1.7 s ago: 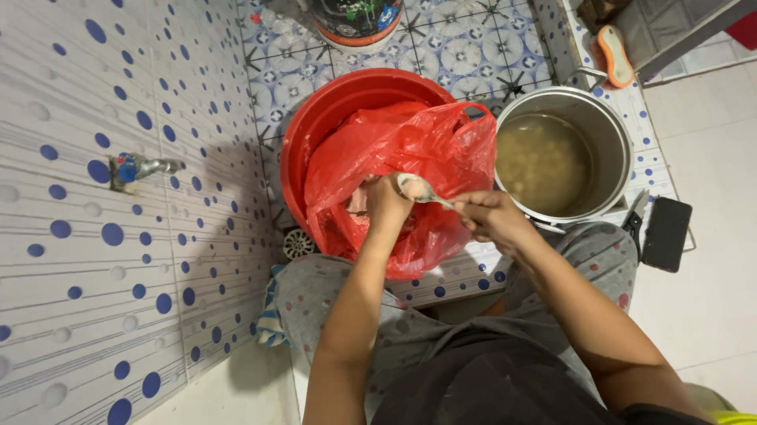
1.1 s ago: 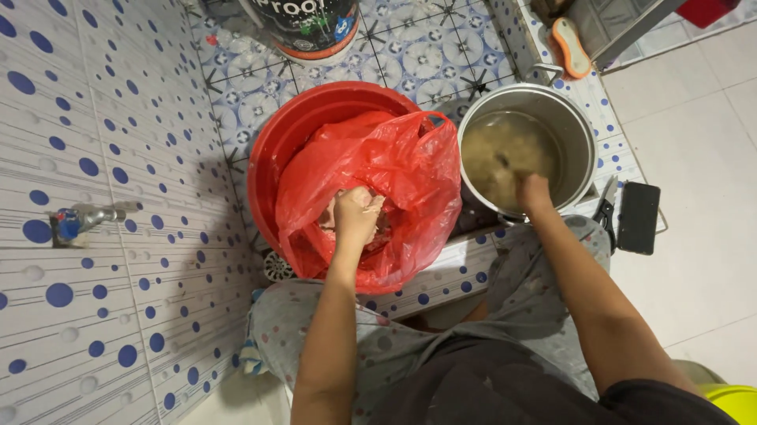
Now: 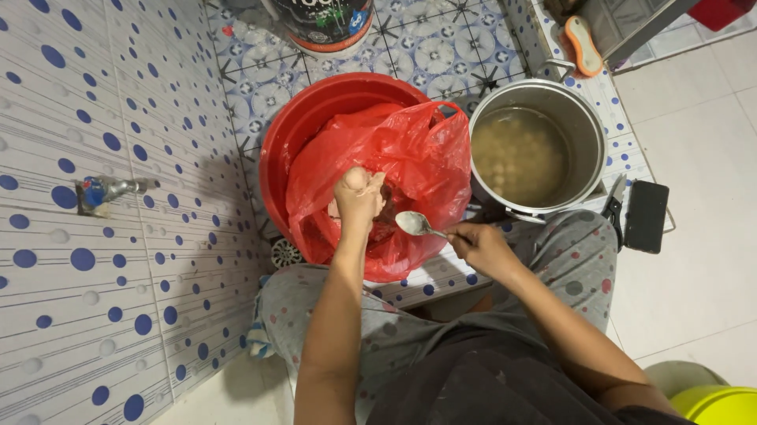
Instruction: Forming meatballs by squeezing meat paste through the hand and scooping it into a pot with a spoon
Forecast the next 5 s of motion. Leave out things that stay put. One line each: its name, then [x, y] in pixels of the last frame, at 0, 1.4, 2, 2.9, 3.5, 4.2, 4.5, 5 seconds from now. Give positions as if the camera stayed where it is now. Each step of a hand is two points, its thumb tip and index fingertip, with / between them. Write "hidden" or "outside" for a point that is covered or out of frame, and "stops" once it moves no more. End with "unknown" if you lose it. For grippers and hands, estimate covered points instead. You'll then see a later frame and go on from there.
metal spoon: [423, 227] [442, 205] [445, 202] [389, 173] [467, 172] [500, 138] [413, 216] [424, 232]
handful of pink meat paste: [360, 187] [370, 189] [369, 188] [378, 191] [374, 192] [370, 189] [381, 185] [364, 187]
pink meatball: [356, 178] [367, 181] [367, 181] [375, 182] [449, 158] hidden hidden hidden
left hand: [379, 175]/[371, 188] [389, 179]/[383, 191] [389, 177]/[382, 185] [394, 192]/[391, 199] [387, 184]/[384, 187] [391, 163]/[380, 184] [393, 172]/[388, 176] [383, 175]/[373, 173]
right hand: [450, 237]/[441, 234] [470, 219]/[461, 216] [474, 216]/[465, 212] [424, 196]/[410, 190] [491, 189]/[485, 180] [519, 159]/[511, 164] [442, 220]/[434, 220] [448, 240]/[442, 239]

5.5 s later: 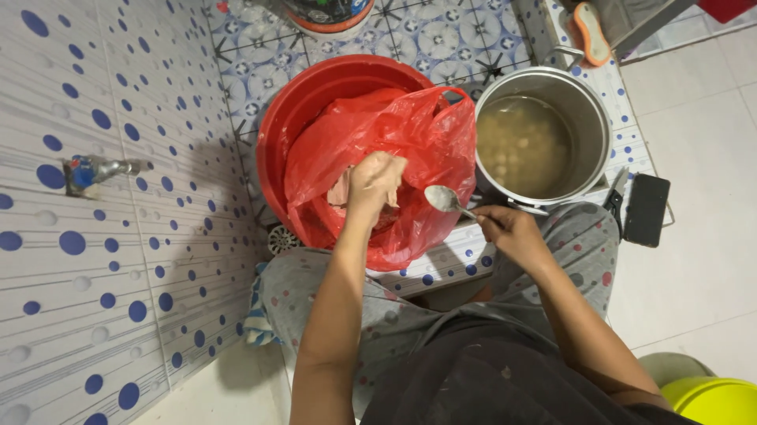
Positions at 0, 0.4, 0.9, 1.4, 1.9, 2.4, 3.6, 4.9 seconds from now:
metal spoon: [451, 203] [453, 197] [454, 191] [455, 191] [459, 185] [407, 162] [529, 132] [406, 180]
left hand: [397, 160]/[398, 165] [404, 170]/[398, 178] [401, 170]/[394, 182] [405, 167]/[397, 155] [392, 164]/[394, 167] [409, 179]/[398, 177] [397, 172]/[387, 180] [367, 144]/[382, 169]
right hand: [479, 221]/[471, 213] [481, 214]/[473, 209] [484, 210]/[476, 203] [484, 207]/[476, 201] [490, 204]/[484, 195] [445, 187]/[430, 179] [539, 142]/[534, 130] [443, 213]/[431, 201]

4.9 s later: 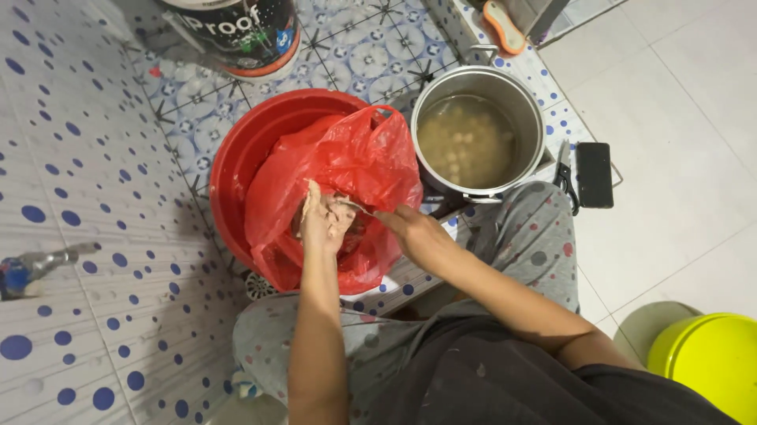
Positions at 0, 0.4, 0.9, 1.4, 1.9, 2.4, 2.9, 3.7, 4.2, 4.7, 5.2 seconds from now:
metal spoon: [352, 205] [349, 229] [399, 183] [431, 184] [399, 125] [336, 256] [420, 132] [372, 177] [359, 183] [306, 202] [344, 219]
handful of pink meat paste: [331, 216] [331, 216] [304, 221] [289, 218] [302, 214] [301, 215] [300, 216] [300, 216] [296, 222] [305, 221] [307, 224]
pink meatball: hidden hidden hidden hidden hidden hidden hidden hidden hidden [301, 215] [327, 218]
left hand: [309, 179]/[329, 199] [299, 193]/[324, 199] [285, 186]/[294, 205] [292, 195]/[300, 203] [320, 200]/[310, 198] [317, 220]/[322, 217] [299, 199]/[307, 203] [326, 202]/[315, 198] [315, 205]/[313, 220] [325, 203]/[319, 210] [330, 208]/[327, 208]
right hand: [395, 228]/[381, 220] [393, 248]/[375, 236] [434, 210]/[419, 198] [464, 209]/[455, 198] [389, 157]/[408, 153] [372, 252]/[362, 251] [443, 167]/[434, 159] [407, 202]/[397, 197] [394, 202]/[386, 199] [350, 215]/[338, 213] [376, 219]/[373, 219]

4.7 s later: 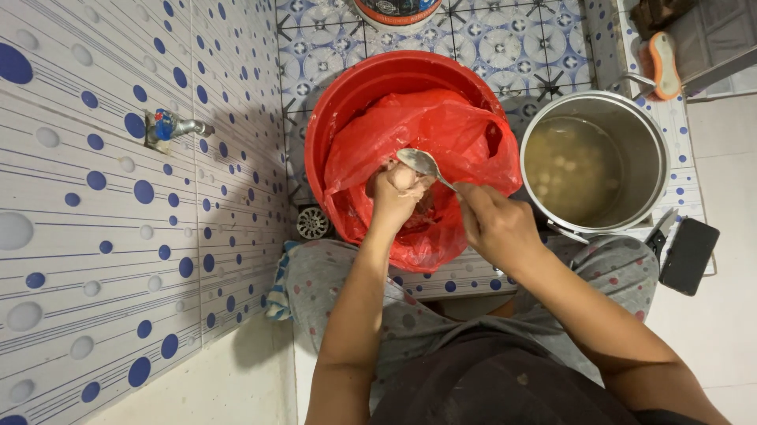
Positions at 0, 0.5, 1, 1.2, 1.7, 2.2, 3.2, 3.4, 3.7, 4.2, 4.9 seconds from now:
metal spoon: [427, 168] [445, 198] [567, 176] [569, 182] [494, 207] [482, 242] [426, 264] [446, 237] [435, 271] [446, 255] [523, 176]
handful of pink meat paste: [403, 184] [393, 187] [400, 186] [397, 189] [423, 208] [406, 233] [400, 240] [404, 233] [394, 224] [415, 239] [408, 240]
pink meatball: [402, 177] [429, 190] [557, 167] hidden hidden hidden hidden hidden hidden hidden hidden
left hand: [430, 175]/[421, 179] [422, 181]/[417, 179] [416, 181]/[412, 183] [413, 183]/[410, 187] [424, 172]/[436, 197] [385, 208]/[389, 241] [380, 206]/[394, 226] [371, 204]/[406, 209] [368, 201]/[388, 203] [399, 214]/[420, 226] [434, 234]/[420, 247]
right hand: [465, 197]/[454, 191] [479, 211]/[473, 209] [577, 189]/[576, 186] [581, 203]/[576, 201] [517, 233]/[511, 226] [517, 265]/[509, 261] [458, 294]/[448, 286] [487, 270]/[472, 260] [489, 292]/[473, 286] [485, 275]/[470, 267] [541, 200]/[534, 193]

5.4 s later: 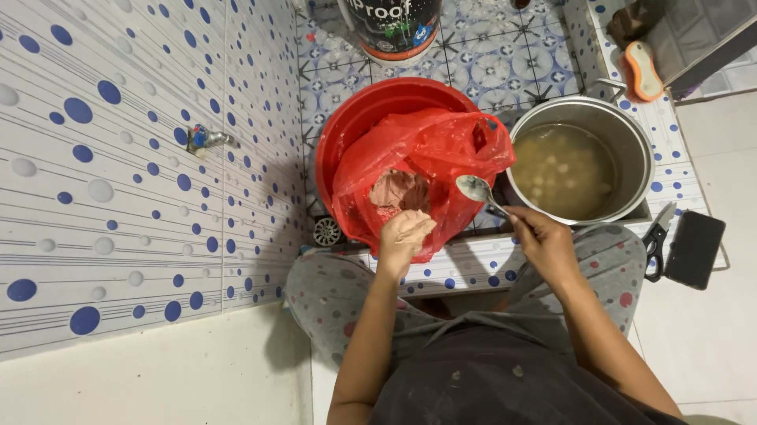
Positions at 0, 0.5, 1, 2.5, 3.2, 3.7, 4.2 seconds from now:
metal spoon: [483, 195] [491, 190] [497, 189] [440, 203] [568, 177] [573, 199] [591, 179]
handful of pink meat paste: [409, 229] [410, 227] [411, 228] [424, 216] [400, 208] [397, 203] [398, 193]
pink meatball: hidden hidden [409, 221] [423, 209] [555, 172] hidden hidden
left hand: [432, 220]/[425, 217] [421, 223]/[422, 224] [446, 226]/[419, 238] [446, 217]/[442, 215] [412, 206]/[408, 208] [408, 208]/[405, 203] [406, 206]/[402, 181]
right hand: [512, 221]/[505, 211] [519, 217]/[510, 207] [526, 216]/[519, 206] [471, 223]/[462, 222] [586, 191]/[587, 188] [591, 209]/[590, 213] [610, 208]/[606, 194]

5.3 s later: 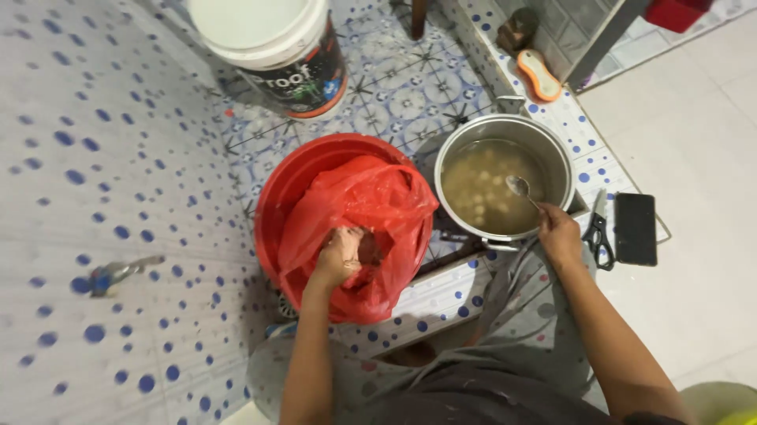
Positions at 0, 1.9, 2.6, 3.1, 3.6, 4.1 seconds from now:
metal spoon: [523, 191] [511, 186] [443, 186] [438, 186] [431, 189] [353, 215]
handful of pink meat paste: [345, 246] [341, 249] [322, 248] [323, 239] [329, 237] [337, 231]
left hand: [362, 257]/[345, 225] [325, 251]/[333, 253] [325, 226]/[329, 239] [337, 225]/[329, 238] [348, 223]/[334, 234] [356, 220]/[346, 218]
right hand: [541, 210]/[536, 203] [528, 214]/[528, 217] [468, 215]/[464, 211] [464, 213]/[461, 210] [457, 215]/[454, 213] [386, 232]/[380, 226]

